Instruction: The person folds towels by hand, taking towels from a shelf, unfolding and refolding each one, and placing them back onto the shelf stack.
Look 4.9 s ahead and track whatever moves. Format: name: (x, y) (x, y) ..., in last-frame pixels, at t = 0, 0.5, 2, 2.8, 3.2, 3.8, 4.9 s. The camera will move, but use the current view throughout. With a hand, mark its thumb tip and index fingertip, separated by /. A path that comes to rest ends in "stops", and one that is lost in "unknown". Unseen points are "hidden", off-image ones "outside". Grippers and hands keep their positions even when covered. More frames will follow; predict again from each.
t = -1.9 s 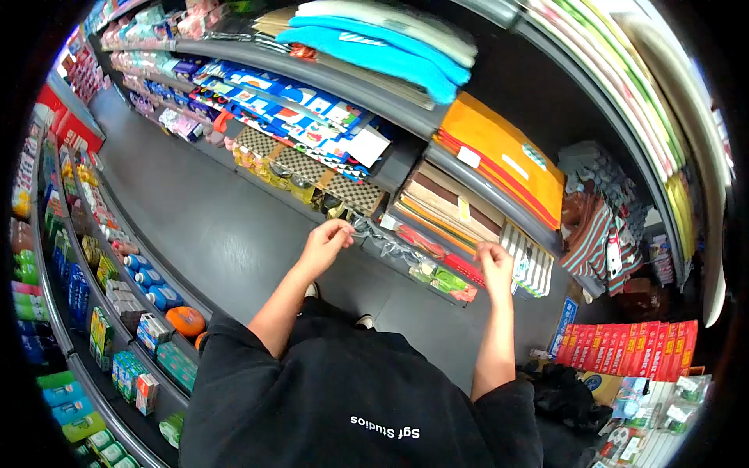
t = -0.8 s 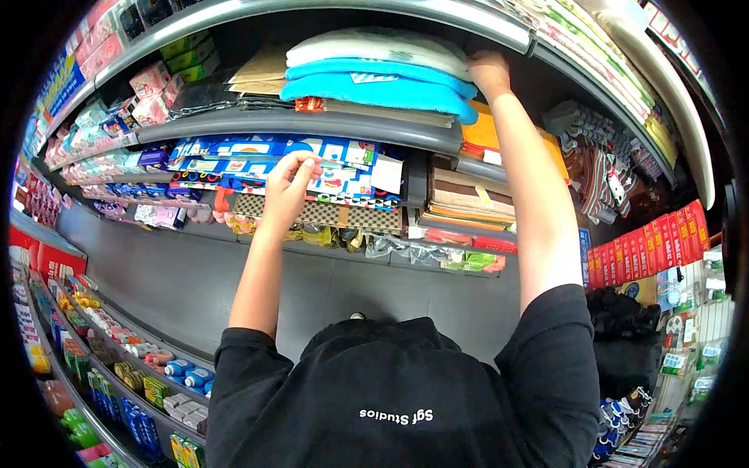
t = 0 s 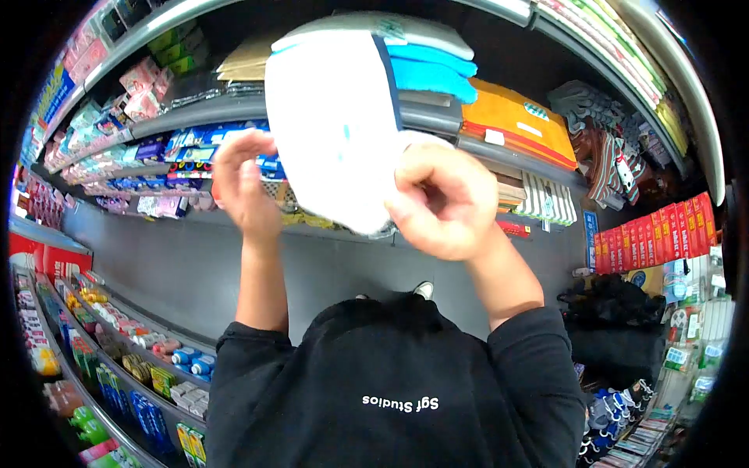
white towel with navy trim: (334, 131) (391, 271) (323, 241) (375, 237) (384, 276) (408, 275) (411, 272)
left hand: (254, 158)/(249, 133) (387, 247)/(395, 225) (188, 194)/(199, 198) (184, 198)/(191, 198) (142, 224)/(157, 219) (413, 225)/(429, 230) (421, 237)/(422, 223)
right hand: (388, 201)/(397, 190) (399, 245)/(399, 242) (454, 270)/(457, 265) (562, 237)/(554, 233) (646, 261)/(639, 264) (442, 245)/(433, 235) (435, 241)/(436, 228)

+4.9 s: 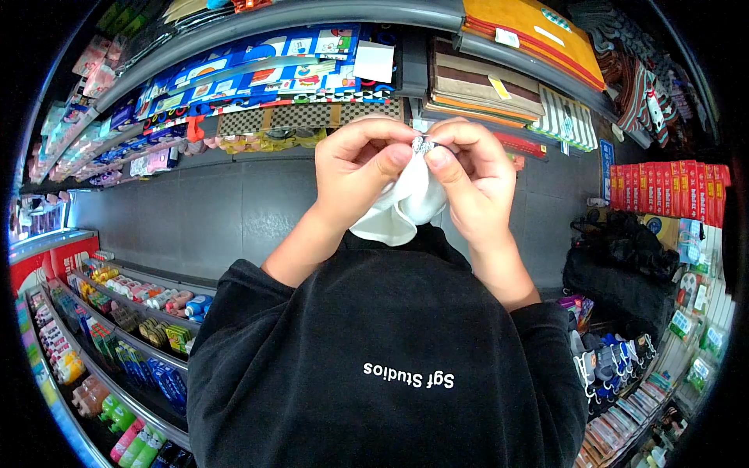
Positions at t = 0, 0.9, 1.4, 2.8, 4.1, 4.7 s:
white towel with navy trim: (405, 199) (400, 204) (417, 190) (396, 150) (399, 194) (417, 191)
left hand: (410, 154)/(410, 135) (418, 179)/(393, 142) (379, 184)/(371, 166) (286, 129)/(285, 116) (350, 145)/(352, 146) (382, 206)/(374, 211)
right hand: (428, 160)/(430, 142) (433, 177)/(425, 159) (466, 173)/(468, 161) (517, 143)/(516, 135) (430, 179)/(432, 163) (437, 182)/(440, 168)

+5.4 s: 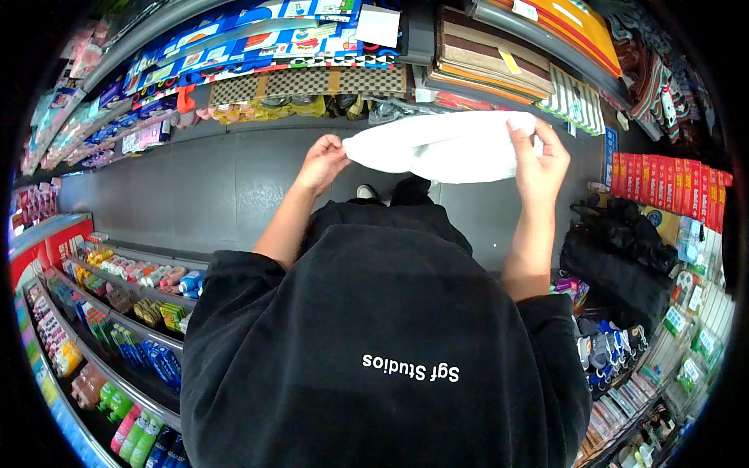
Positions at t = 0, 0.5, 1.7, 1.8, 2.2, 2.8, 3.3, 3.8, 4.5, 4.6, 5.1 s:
white towel with navy trim: (439, 146) (443, 144) (421, 167) (421, 168) (427, 173) (410, 158) (398, 160) (419, 190) (423, 205) (422, 203) (416, 197)
left hand: (345, 150)/(343, 144) (364, 148)/(363, 140) (429, 153)/(427, 144) (429, 155)/(427, 143) (434, 159)/(437, 143) (377, 128)/(367, 99) (273, 92)/(276, 75) (437, 148)/(441, 146) (434, 185)/(433, 185) (433, 177)/(431, 178) (421, 170)/(419, 176)
right hand: (511, 124)/(516, 115) (490, 115)/(491, 98) (439, 153)/(440, 145) (440, 151)/(442, 144) (444, 158)/(445, 149) (439, 180)/(439, 170) (477, 156)/(481, 148) (460, 186)/(450, 172) (452, 184)/(457, 170) (452, 178)/(456, 166) (444, 168)/(446, 165)

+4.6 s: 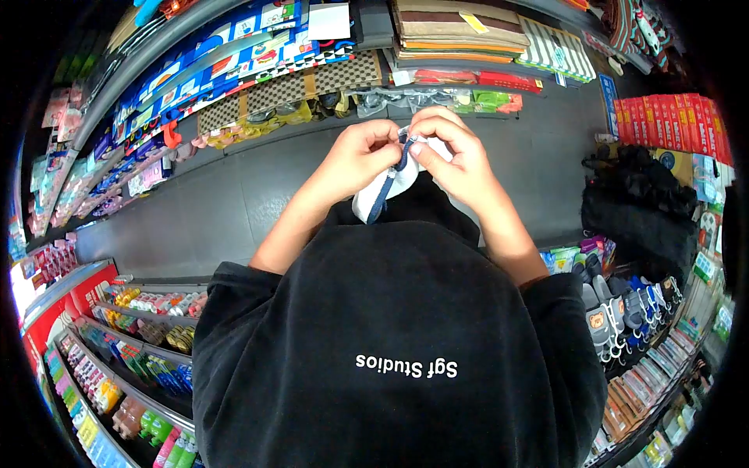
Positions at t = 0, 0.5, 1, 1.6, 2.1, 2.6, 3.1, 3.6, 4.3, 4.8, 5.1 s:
white towel with navy trim: (392, 183) (383, 178) (371, 178) (383, 119) (390, 112) (388, 111) (371, 109) (359, 118) (375, 137) (370, 151) (372, 156)
left hand: (400, 154)/(399, 155) (384, 149)/(384, 155) (387, 146)/(390, 152) (217, 107)/(256, 112) (267, 121)/(256, 123) (266, 122)/(248, 97) (252, 115)/(240, 99) (281, 104)/(272, 87) (360, 131)/(357, 121) (382, 143)/(372, 129) (380, 142)/(381, 132)
right hand: (415, 150)/(416, 136) (402, 141)/(407, 137) (396, 136)/(398, 122) (523, 85)/(513, 81) (541, 87)/(545, 73) (539, 98)/(540, 85) (515, 102)/(515, 92) (470, 118)/(466, 104) (394, 132)/(391, 109) (392, 143)/(388, 127) (396, 136)/(395, 128)

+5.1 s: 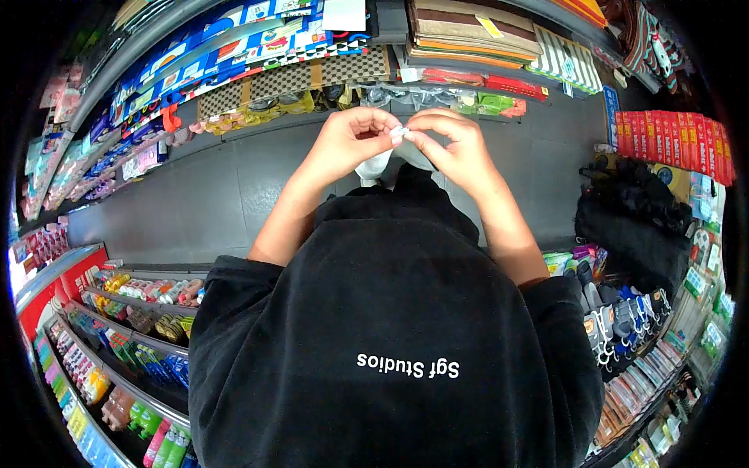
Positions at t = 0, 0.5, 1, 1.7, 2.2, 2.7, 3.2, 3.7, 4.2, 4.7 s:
white towel with navy trim: (386, 154) (391, 152) (392, 150) (421, 140) (455, 123) (442, 125) (425, 109) (427, 115) (417, 114) (412, 101)
left hand: (395, 141)/(397, 131) (392, 130)/(399, 125) (398, 139)/(400, 126) (384, 152)/(371, 127) (365, 149)/(363, 140) (317, 118)/(313, 116) (297, 101)/(289, 88) (369, 97)/(362, 86) (414, 114)/(405, 105) (408, 121)/(395, 100)
right hand: (412, 137)/(412, 128) (415, 135)/(416, 127) (412, 131)/(413, 120) (473, 115)/(475, 102) (538, 107)/(544, 94) (561, 110)/(562, 100) (562, 103)/(562, 95) (502, 101)/(502, 95) (430, 122)/(437, 114) (428, 136)/(415, 119)

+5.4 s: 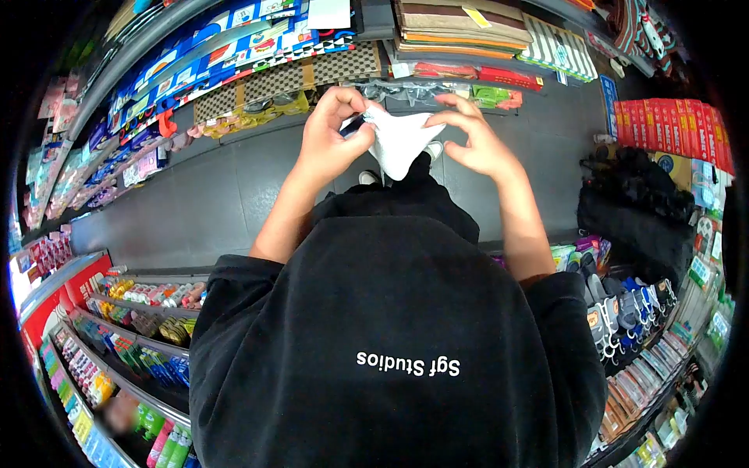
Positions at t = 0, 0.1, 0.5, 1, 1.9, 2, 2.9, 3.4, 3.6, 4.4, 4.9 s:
white towel with navy trim: (400, 138) (403, 139) (419, 116) (418, 104) (427, 117) (435, 119) (360, 57) (399, 79) (423, 75) outside outside
left hand: (370, 127)/(362, 108) (373, 127)/(362, 108) (362, 111)/(346, 93) (352, 114)/(366, 84) (411, 143)/(409, 111) (426, 126)/(415, 110) outside (278, 52)/(287, 46) (309, 48)/(313, 44) unknown
right hand: (451, 141)/(435, 123) (445, 151)/(432, 133) (471, 119)/(477, 109) (472, 104)/(470, 84) (446, 108)/(458, 102) (444, 104)/(455, 98) (461, 81)/(427, 76) (497, 77)/(490, 68) (517, 77)/(511, 67) unknown

